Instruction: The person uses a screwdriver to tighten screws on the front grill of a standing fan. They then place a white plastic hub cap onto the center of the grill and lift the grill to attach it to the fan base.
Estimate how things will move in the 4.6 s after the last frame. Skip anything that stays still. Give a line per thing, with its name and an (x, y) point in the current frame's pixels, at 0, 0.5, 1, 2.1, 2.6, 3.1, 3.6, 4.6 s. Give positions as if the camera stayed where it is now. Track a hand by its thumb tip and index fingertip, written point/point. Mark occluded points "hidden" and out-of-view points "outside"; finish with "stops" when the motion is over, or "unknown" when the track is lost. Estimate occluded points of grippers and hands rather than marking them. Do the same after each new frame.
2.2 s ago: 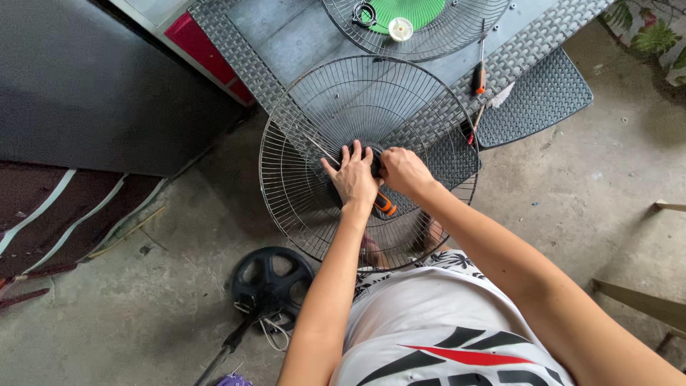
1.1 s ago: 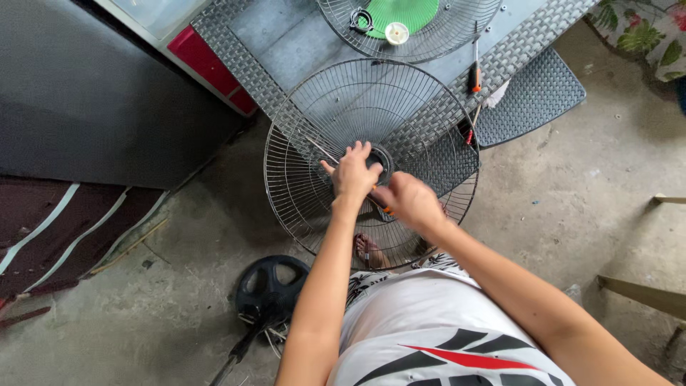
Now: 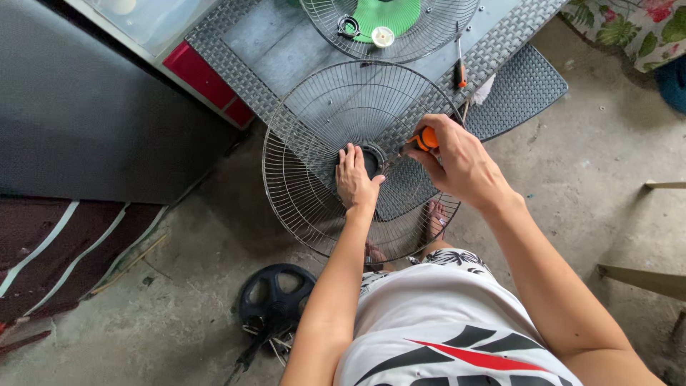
large orange and black screwdriver: (418, 143) (414, 147) (406, 144) (395, 155) (396, 153) (392, 146) (404, 147) (397, 154)
right hand: (411, 155)/(423, 122) (405, 160)/(414, 129) (398, 158)/(403, 128) (385, 167)/(385, 150) (375, 163)/(383, 149) (385, 162)/(384, 139) (396, 164)/(399, 137) (387, 177)/(397, 148)

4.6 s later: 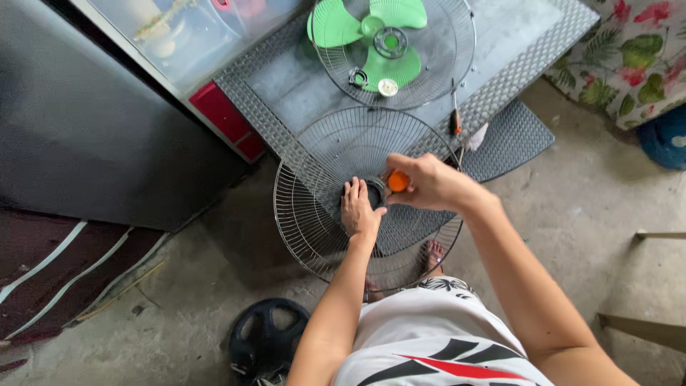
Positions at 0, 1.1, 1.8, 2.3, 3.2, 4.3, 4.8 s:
large orange and black screwdriver: (397, 182) (398, 181) (378, 183) (400, 166) (383, 163) (353, 170) (420, 169)
left hand: (385, 209)/(361, 179) (386, 211)/(361, 181) (382, 205)/(362, 179) (385, 211)/(362, 181) (387, 211)/(363, 182) (376, 195)/(364, 185) (386, 210)/(361, 181)
right hand: (387, 202)/(397, 176) (393, 196)/(388, 181) (364, 187)/(375, 179) (393, 188)/(397, 166) (380, 177)/(390, 156) (361, 194)/(357, 176) (407, 180)/(418, 162)

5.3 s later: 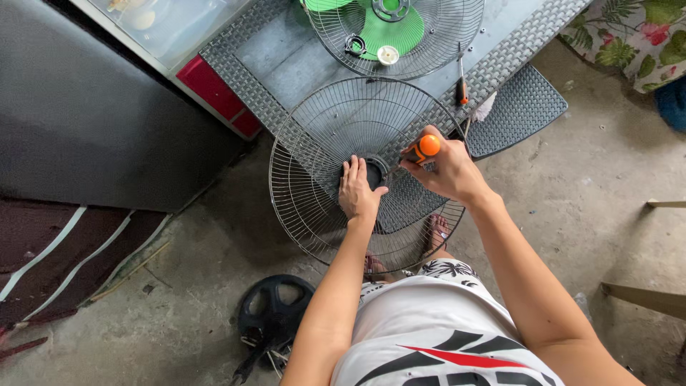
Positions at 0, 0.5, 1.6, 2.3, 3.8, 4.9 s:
large orange and black screwdriver: (418, 152) (416, 157) (417, 163) (422, 168) (431, 142) (403, 165)
left hand: (386, 189)/(361, 158) (386, 190)/(360, 160) (385, 190)/(360, 159) (385, 190)/(359, 159) (385, 189)/(359, 159) (392, 176)/(383, 156)
right hand: (405, 167)/(418, 149) (406, 171)/(411, 153) (406, 178)/(409, 159) (412, 185)/(412, 163) (412, 145)/(430, 140) (388, 164)/(406, 160)

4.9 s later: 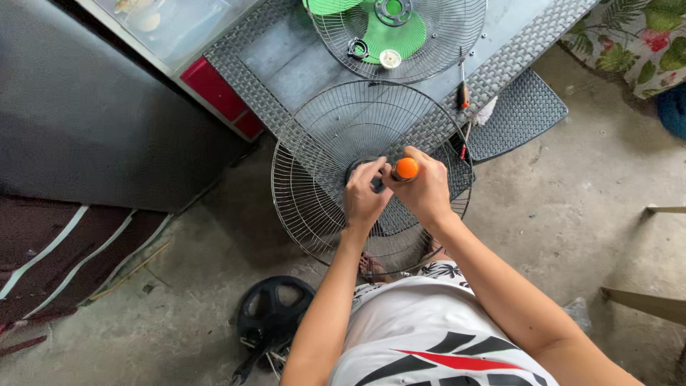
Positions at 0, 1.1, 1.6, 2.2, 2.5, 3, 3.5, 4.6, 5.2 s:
round wire fan grill with black hub: (371, 177) (370, 183) (363, 189) (365, 186) (365, 184) (363, 184) (358, 185) (360, 191) (356, 191)
left hand: (391, 182)/(383, 161) (391, 178)/(391, 173) (393, 185)/(387, 178) (395, 181)/(395, 173) (394, 182)/(394, 174) (393, 181)/(394, 175) (394, 180)/(388, 169) (392, 189)/(393, 174) (391, 190)/(393, 167)
right hand: (387, 170)/(405, 166) (382, 157)/(405, 154) (384, 186)/(387, 162) (386, 175)/(395, 153) (389, 175)/(399, 155) (390, 177)/(395, 154) (377, 176)/(400, 160) (385, 189)/(382, 170) (375, 170)/(408, 170)

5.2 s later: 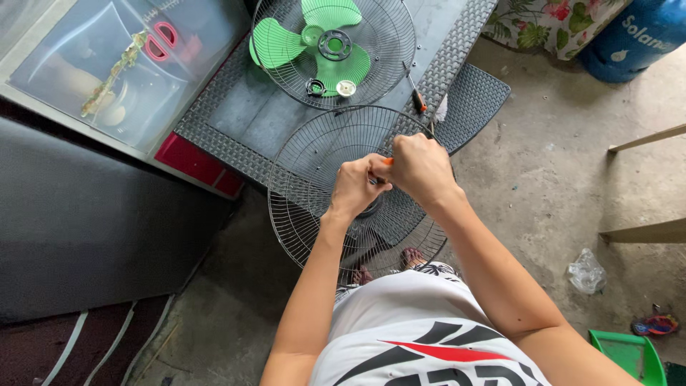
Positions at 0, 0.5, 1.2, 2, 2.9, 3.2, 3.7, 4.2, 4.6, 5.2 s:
round wire fan grill with black hub: (361, 196) (363, 198) (362, 195) (362, 194) (364, 194) (363, 194) (364, 196) (369, 200) (375, 193) (384, 191)
large orange and black screwdriver: (386, 164) (388, 168) (397, 168) (415, 159) (397, 165) (399, 162) (389, 180) (392, 166) (378, 174) (380, 168)
left hand: (392, 185)/(387, 163) (386, 185)/(389, 166) (393, 183)/(398, 171) (374, 203)/(368, 184) (382, 187)/(385, 179) (385, 189)/(384, 179) (382, 190)/(384, 184) (384, 217)/(349, 185) (390, 210)/(350, 181) (316, 211)/(276, 214)
right hand: (374, 170)/(403, 160) (393, 178)/(387, 162) (378, 181)/(391, 143) (404, 160)/(419, 151) (390, 177)/(392, 162) (394, 176)/(398, 156) (382, 163)/(404, 157) (408, 180)/(407, 155) (407, 184)/(400, 166) (405, 172)/(398, 154)

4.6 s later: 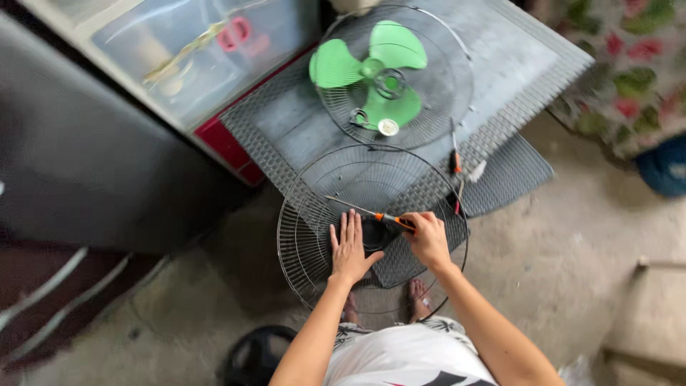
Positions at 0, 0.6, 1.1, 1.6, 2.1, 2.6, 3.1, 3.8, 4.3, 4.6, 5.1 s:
round wire fan grill with black hub: (373, 233) (382, 235) (396, 236) (392, 241) (390, 243) (389, 243) (387, 241) (381, 233) (385, 239) stops
large orange and black screwdriver: (382, 217) (386, 211) (381, 221) (380, 220) (381, 219) (378, 218) (375, 220) (389, 198) (398, 204) stops
left hand: (382, 253)/(354, 214) (311, 231)/(274, 223) (303, 184)/(306, 179) (326, 196)/(333, 167) (331, 197)/(332, 182) (326, 186)/(325, 182) (308, 165)/(306, 163) (347, 202)/(343, 203) (366, 208)/(369, 212) (369, 242)/(357, 225) (372, 246)/(361, 227)
right hand: (406, 235)/(404, 216) (408, 222)/(407, 203) (389, 228)/(386, 211) (388, 230)/(386, 216) (388, 228)/(389, 216) (386, 229)/(388, 214) (382, 234)/(383, 216) (394, 208)/(398, 191) (377, 213)/(377, 206) (375, 224)/(376, 218) (374, 227)/(376, 223)

